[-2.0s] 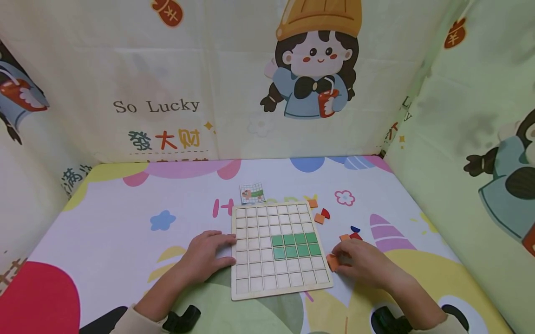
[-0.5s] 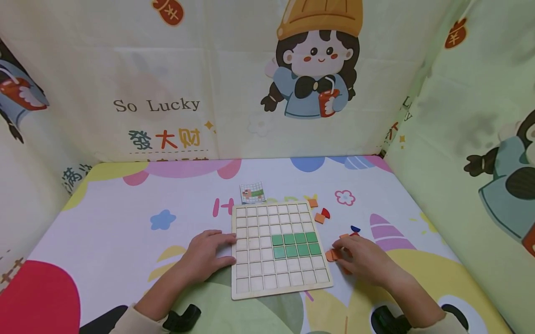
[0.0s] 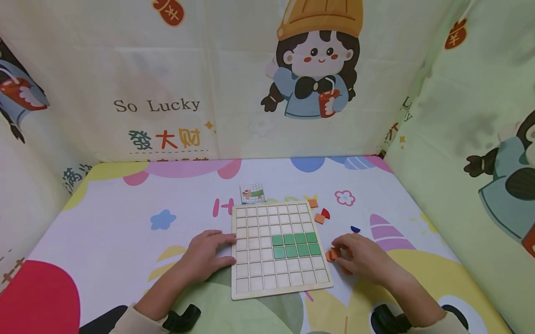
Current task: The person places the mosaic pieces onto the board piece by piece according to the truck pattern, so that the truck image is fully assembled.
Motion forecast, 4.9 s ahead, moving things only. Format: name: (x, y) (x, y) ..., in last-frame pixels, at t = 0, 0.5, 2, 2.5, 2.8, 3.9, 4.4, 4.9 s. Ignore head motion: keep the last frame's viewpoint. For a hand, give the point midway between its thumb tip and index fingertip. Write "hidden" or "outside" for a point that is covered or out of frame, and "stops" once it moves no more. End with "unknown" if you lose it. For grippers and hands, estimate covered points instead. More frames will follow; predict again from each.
orange square tile: (334, 253) (327, 251) (277, 248) (270, 251) stops
right hand: (334, 258) (325, 256) (275, 253) (267, 255) (265, 257) (264, 257) (266, 256) (277, 251)

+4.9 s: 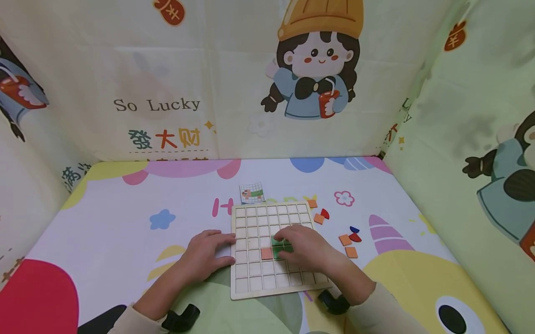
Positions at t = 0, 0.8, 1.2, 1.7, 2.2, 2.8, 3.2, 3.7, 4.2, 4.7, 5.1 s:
right hand: (276, 251) (304, 246) (315, 245) (329, 244) (340, 243) (345, 242) (344, 242) (342, 244) stops

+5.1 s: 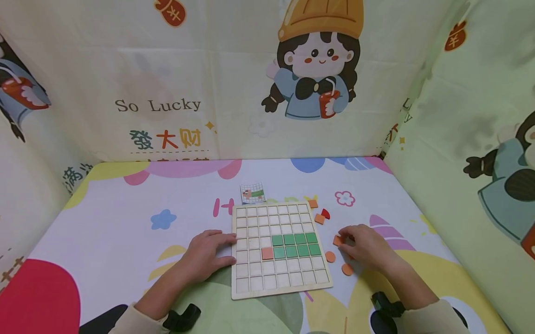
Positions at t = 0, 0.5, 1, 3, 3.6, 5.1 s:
orange square tile: (338, 240) (338, 241) (331, 237) (274, 243) (261, 249) (254, 254)
right hand: (340, 246) (339, 246) (333, 241) (274, 246) (259, 253) (253, 257)

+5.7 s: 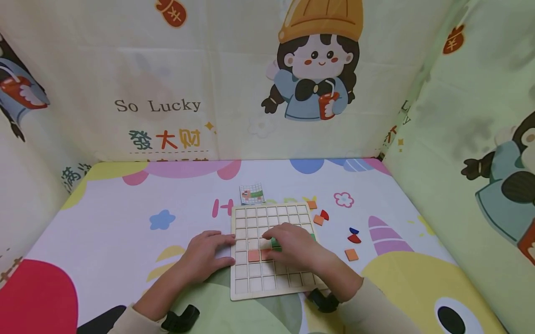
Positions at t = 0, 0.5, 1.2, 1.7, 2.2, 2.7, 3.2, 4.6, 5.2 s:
orange square tile: (351, 254) (351, 254) (351, 254) (351, 254) (351, 254) (351, 254) (350, 253) (335, 240) (313, 238)
right hand: (264, 249) (283, 245) (312, 246) (327, 247) (339, 251) (348, 254) (350, 256) (335, 244) (312, 244)

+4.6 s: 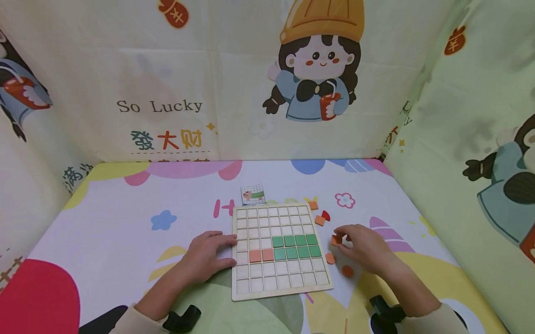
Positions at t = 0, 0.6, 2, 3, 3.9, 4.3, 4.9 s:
orange square tile: (336, 240) (315, 239) (259, 249) (245, 253) (242, 257) stops
right hand: (336, 245) (313, 245) (257, 250) (241, 255) (238, 258) stops

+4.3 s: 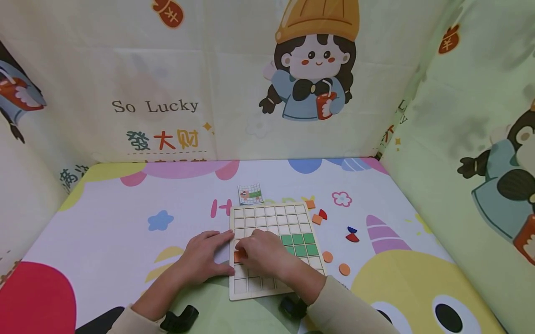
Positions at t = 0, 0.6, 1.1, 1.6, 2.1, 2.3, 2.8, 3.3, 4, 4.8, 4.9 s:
right hand: (236, 257) (235, 259) (235, 260) (253, 246) (284, 231) (296, 226) (314, 221) (317, 222) (318, 227) stops

